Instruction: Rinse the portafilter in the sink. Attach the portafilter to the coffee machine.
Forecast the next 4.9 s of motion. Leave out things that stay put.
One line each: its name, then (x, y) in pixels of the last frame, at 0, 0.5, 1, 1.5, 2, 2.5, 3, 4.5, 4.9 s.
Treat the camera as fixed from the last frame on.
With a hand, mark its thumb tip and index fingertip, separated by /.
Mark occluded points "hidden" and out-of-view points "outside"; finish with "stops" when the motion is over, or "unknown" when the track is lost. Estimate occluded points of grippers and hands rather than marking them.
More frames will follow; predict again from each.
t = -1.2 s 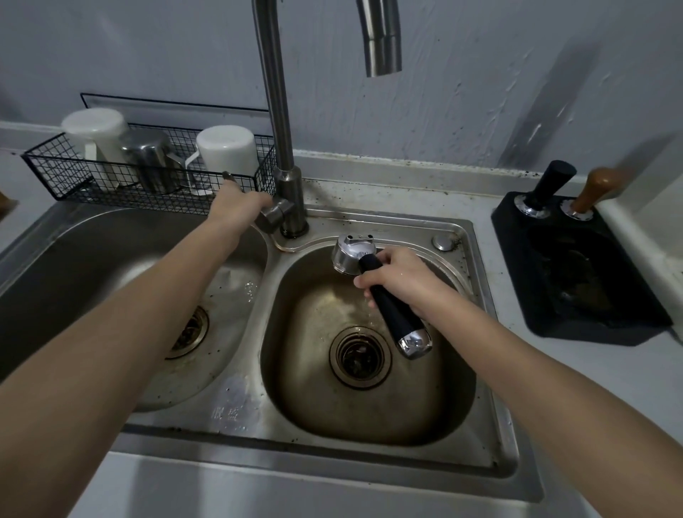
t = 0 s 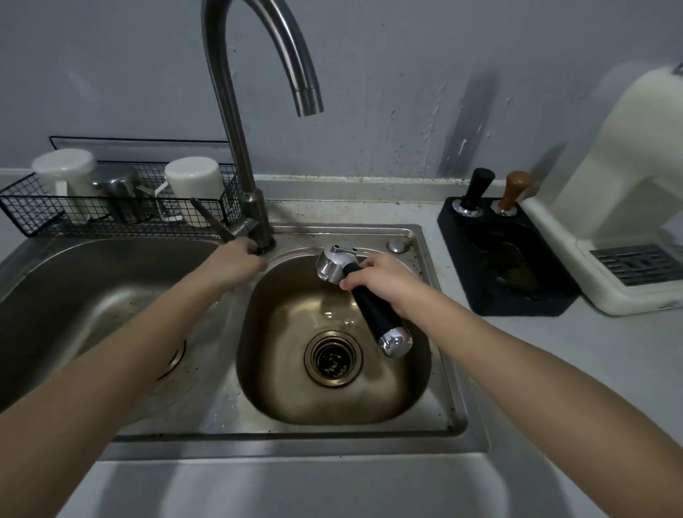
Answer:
portafilter with black handle: (363, 296) (482, 281) outside outside outside outside outside (665, 239) (663, 239)
left hand: (266, 260)/(262, 246) (451, 286)/(454, 293) outside outside outside outside outside outside/(633, 249) (677, 256)/(635, 249)
right hand: (338, 285)/(349, 275) (460, 264)/(456, 269) (662, 270)/(660, 273) outside outside outside outside outside outside

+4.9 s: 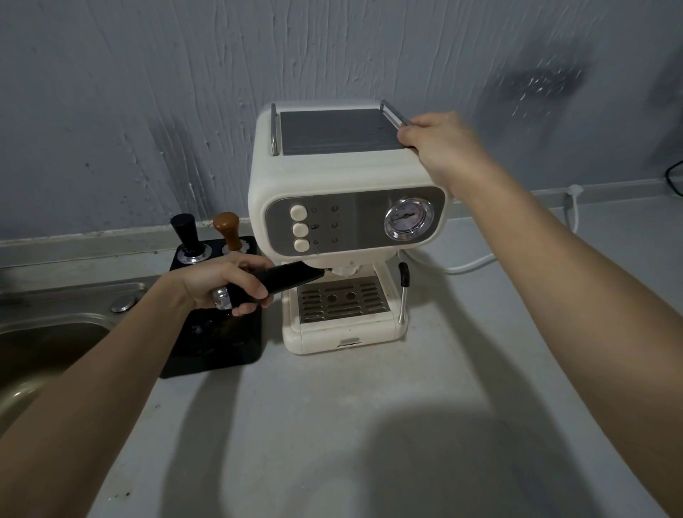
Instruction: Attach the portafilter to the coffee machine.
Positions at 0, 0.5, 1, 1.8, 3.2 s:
portafilter with black handle: (286, 277) (286, 279) (323, 291) (339, 291) (341, 292)
left hand: (264, 299)/(288, 286) (281, 298)/(297, 280) (336, 313)/(328, 310) (359, 317)/(356, 312) (361, 310)/(361, 312)
right hand: (397, 133)/(393, 141) (397, 132)/(396, 141) (393, 136)/(387, 139) (397, 132)/(415, 130) (393, 131)/(415, 130)

